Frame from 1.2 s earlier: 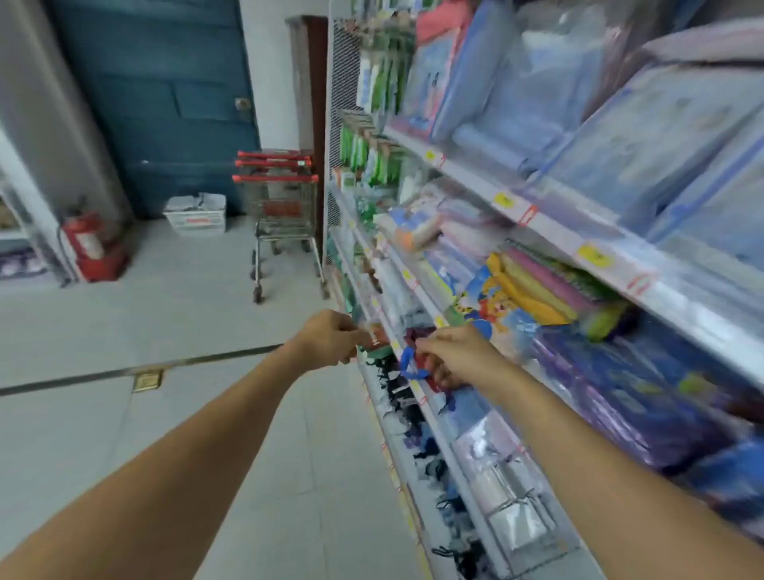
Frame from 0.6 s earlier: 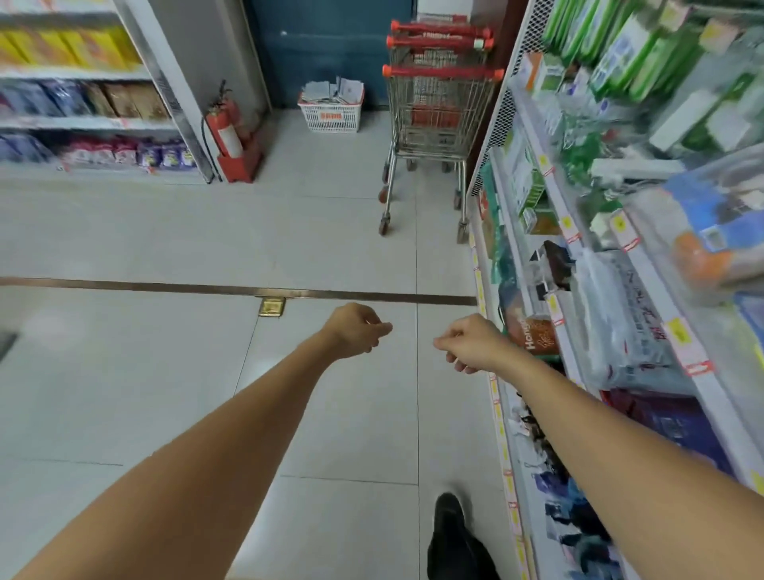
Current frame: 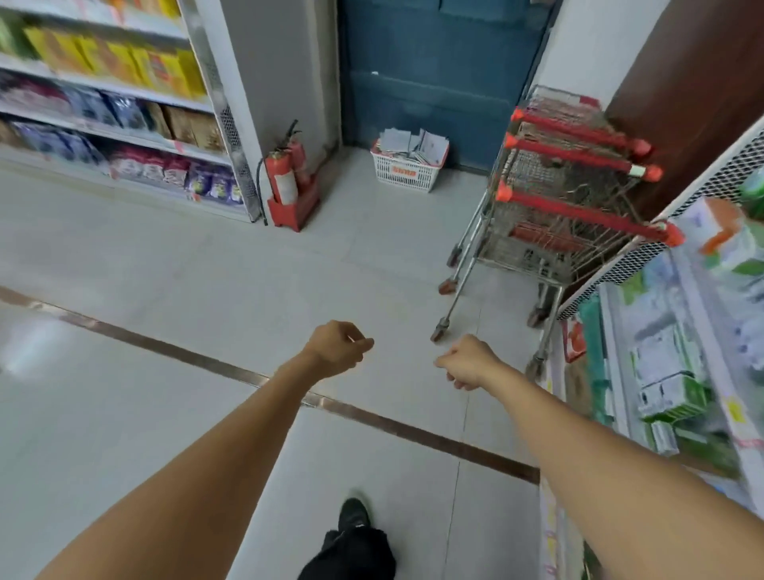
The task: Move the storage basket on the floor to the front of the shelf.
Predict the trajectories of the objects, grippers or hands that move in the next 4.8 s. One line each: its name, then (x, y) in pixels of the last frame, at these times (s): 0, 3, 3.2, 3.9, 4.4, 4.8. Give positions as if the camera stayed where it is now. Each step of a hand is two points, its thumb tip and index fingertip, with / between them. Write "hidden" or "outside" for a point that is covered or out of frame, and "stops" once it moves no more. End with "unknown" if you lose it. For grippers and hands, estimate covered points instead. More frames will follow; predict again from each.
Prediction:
white basket with orange handles: (408, 165) (403, 186) (410, 174) (395, 207) (379, 298) (381, 373)
white notebook with purple witch cartoons: hidden (437, 144) (440, 130) (404, 169) (370, 241) (358, 342)
pale notebook with watercolor house: hidden (401, 131) (411, 115) (421, 141) (428, 227) (437, 314)
right hand: (437, 361)/(445, 368) (439, 138)/(450, 149) (443, 130)/(449, 142) (407, 173)/(393, 185) (372, 236)/(348, 247) (357, 333)/(335, 333)

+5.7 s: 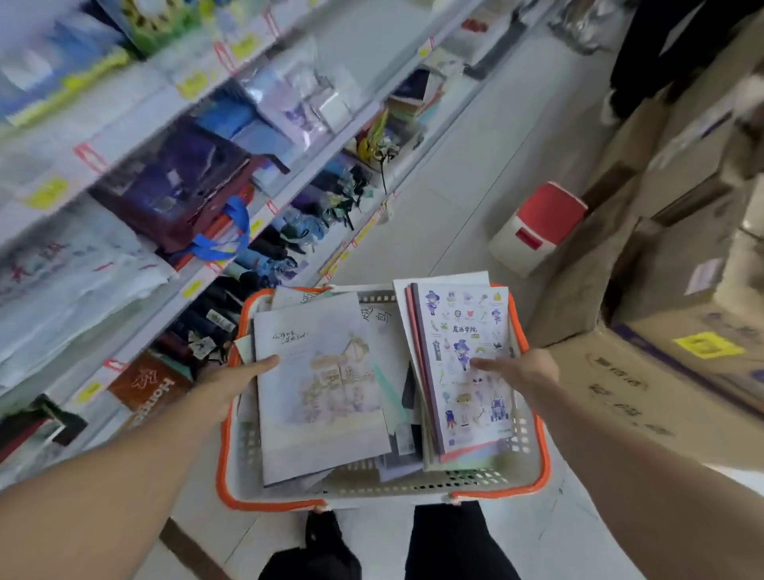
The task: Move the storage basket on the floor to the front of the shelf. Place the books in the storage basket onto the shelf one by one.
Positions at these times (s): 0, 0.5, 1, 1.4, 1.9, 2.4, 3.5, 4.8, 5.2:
white basket with orange handles: (382, 398) (454, 219) (452, 157) (449, 149) (450, 164) (470, 182) (443, 193) (457, 194) (457, 194)
white notebook with purple witch cartoons: (463, 365) (506, 183) (492, 119) (471, 101) (459, 119) (470, 142) (447, 164) stops
pale notebook with watercolor house: (321, 387) (406, 207) (419, 151) (428, 153) (439, 175) (464, 195) (439, 214) stops
left hand: (281, 358)/(255, 374) (369, 190)/(348, 222) (395, 128)/(384, 151) (405, 142)/(404, 164) (427, 159)/(424, 189) (454, 190)/(453, 209) (436, 186)/(435, 207) (447, 144)/(441, 153) (455, 148)/(447, 154)
right hand: (470, 359)/(509, 370) (513, 148)/(545, 154) (494, 89)/(516, 93) (472, 76)/(491, 68) (466, 103)/(479, 94) (474, 131)/(485, 125) (458, 141)/(459, 141) (435, 149)/(419, 149) (438, 153)/(426, 150)

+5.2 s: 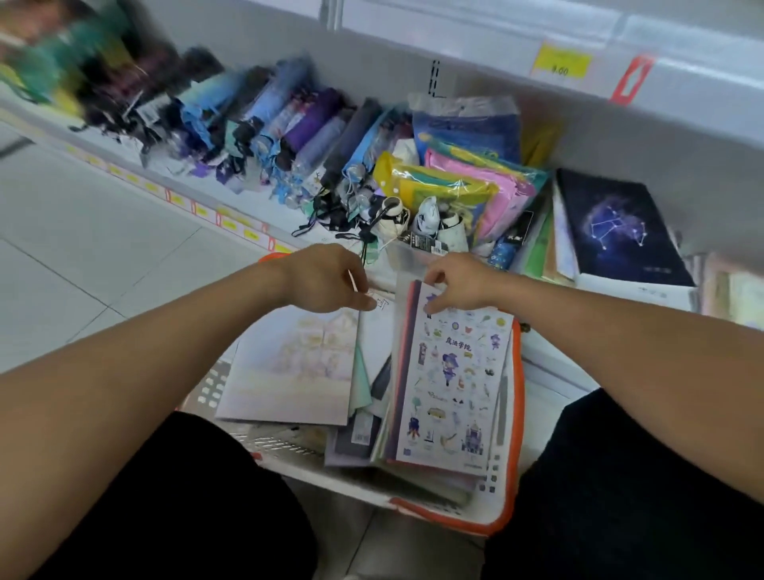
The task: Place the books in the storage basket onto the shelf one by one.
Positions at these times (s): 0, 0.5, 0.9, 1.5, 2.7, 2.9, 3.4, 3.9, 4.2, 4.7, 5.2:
white notebook with purple witch cartoons: (454, 377) (448, 391) (379, 279) (313, 247) (339, 190) (398, 41) hidden hidden hidden hidden hidden
pink dessert cartoon notebook: hidden hidden (453, 395) (443, 394) outside outside outside outside outside outside outside
left hand: (378, 304)/(366, 294) (409, 309)/(386, 297) (373, 253)/(373, 256) (312, 224)/(308, 230) outside outside outside outside outside outside outside
right hand: (423, 312)/(430, 290) (428, 314)/(432, 297) (416, 195)/(427, 188) (431, 333)/(444, 313) (457, 35)/(438, 36) outside outside outside outside outside outside

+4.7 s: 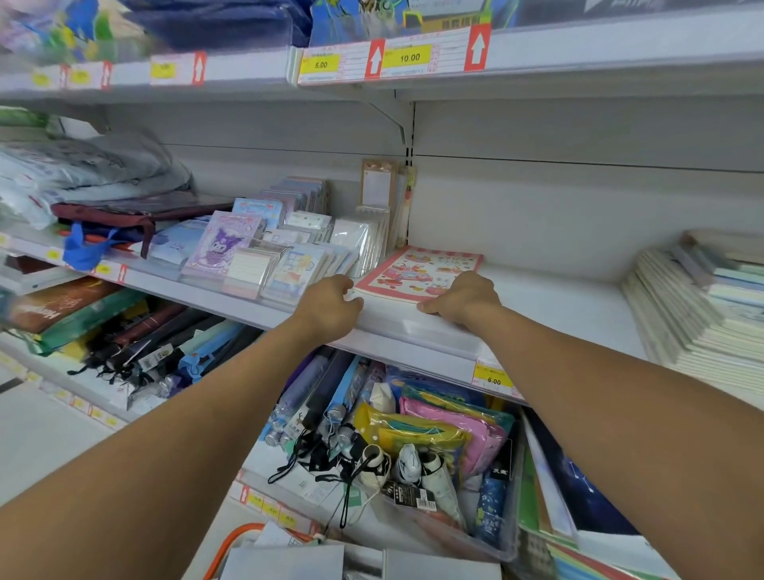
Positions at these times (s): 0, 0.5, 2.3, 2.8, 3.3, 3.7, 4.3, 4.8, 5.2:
white notebook with faint sketch: (442, 567) (442, 567) (374, 522) (262, 472) (279, 496) (283, 496) (308, 501) (263, 486) (267, 493)
lavender cloud notebook: hidden hidden outside outside outside outside outside (388, 560) (346, 513)
left hand: (359, 296)/(350, 286) (365, 288)/(371, 294) (331, 568)/(343, 578) (234, 511)/(235, 479) (263, 535)/(268, 487) (266, 538)/(267, 489) (295, 537)/(293, 487) (262, 504)/(260, 481) (293, 509)/(309, 484)
right hand: (414, 304)/(448, 299) (420, 304)/(455, 298) (424, 438)/(401, 421) outside outside outside outside (427, 482)/(407, 455) (404, 442)/(395, 430)

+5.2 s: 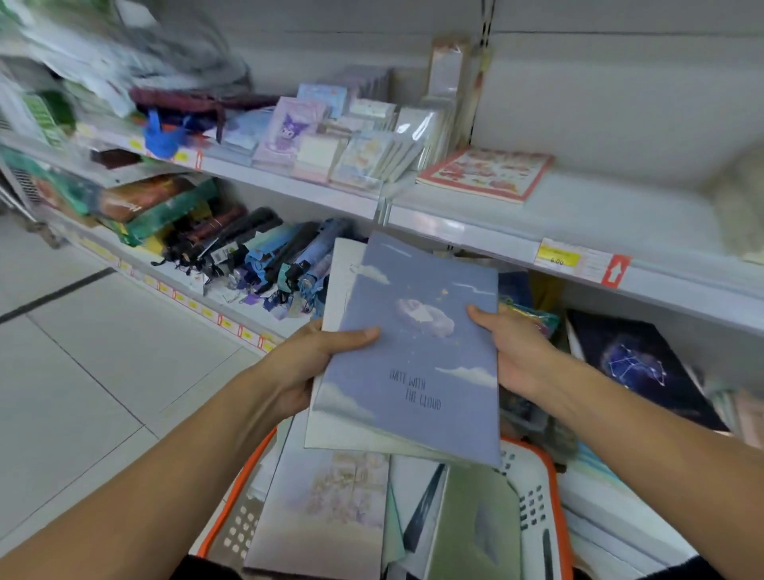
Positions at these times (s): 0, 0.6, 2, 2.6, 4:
white notebook with faint sketch: (338, 347) (350, 207) (476, 188) hidden hidden
lavender cloud notebook: (415, 347) (433, 261) (494, 161) (490, 169) (490, 169)
green notebook with illustrated street cover: (477, 526) (477, 526) (477, 526) (477, 526) (364, 502)
pale notebook with watercolor house: (322, 502) (322, 502) (322, 502) (322, 502) (279, 497)
left hand: (374, 335)/(382, 327) (376, 248)/(371, 218) (441, 178)/(426, 162) (420, 357)/(418, 359) (319, 457)/(295, 474)
right hand: (463, 308)/(454, 300) (497, 242)/(505, 211) (506, 199)/(522, 178) (429, 425)/(421, 419) (410, 469)/(406, 446)

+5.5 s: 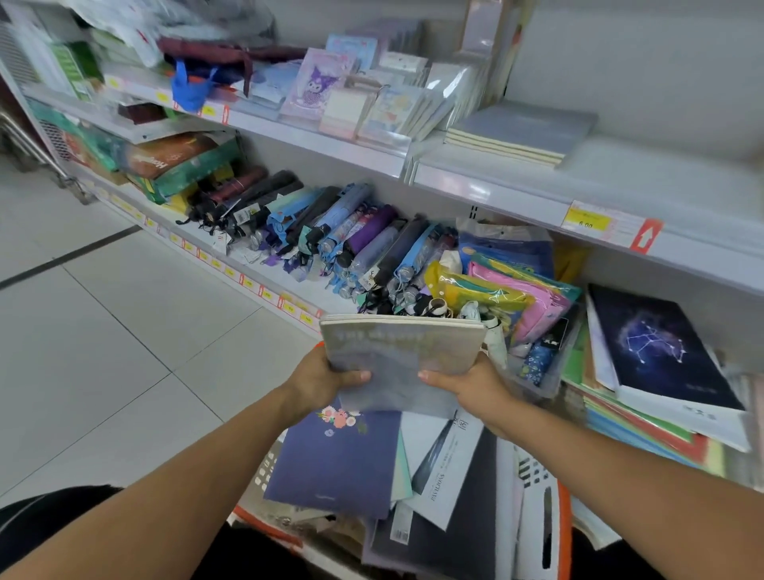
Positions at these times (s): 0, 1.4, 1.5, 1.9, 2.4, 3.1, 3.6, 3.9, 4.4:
green notebook with illustrated street cover: (401, 362) (526, 110) (525, 109) (526, 110) (524, 112) (506, 131) (506, 131) (506, 131) hidden
pale notebook with watercolor house: (401, 321) (510, 132) (510, 130) (506, 131) (506, 132) hidden hidden hidden hidden
dark purple floral notebook: (337, 457) (337, 457) (337, 457) (337, 457) (337, 457) (337, 432) (349, 408) (357, 322) (268, 312)
pale green notebook with wizard figure: (401, 472) (401, 472) (401, 472) (401, 472) (401, 472) (401, 472) (401, 472) (401, 472) (339, 434)
left hand: (371, 374)/(366, 353) (430, 127)/(431, 127) (427, 132)/(427, 129) (413, 152)/(412, 154) (406, 164)/(406, 167) (288, 381)/(265, 389) (334, 361)/(306, 370) (355, 310)/(341, 338) (265, 303)/(262, 298)
right hand: (420, 377)/(427, 354) (530, 146)/(566, 134) (525, 142)/(565, 135) (523, 145)/(564, 140) (529, 143)/(570, 133) (349, 429)/(385, 424) (397, 379)/(400, 383) (404, 279)/(404, 277) (346, 464)/(391, 428)

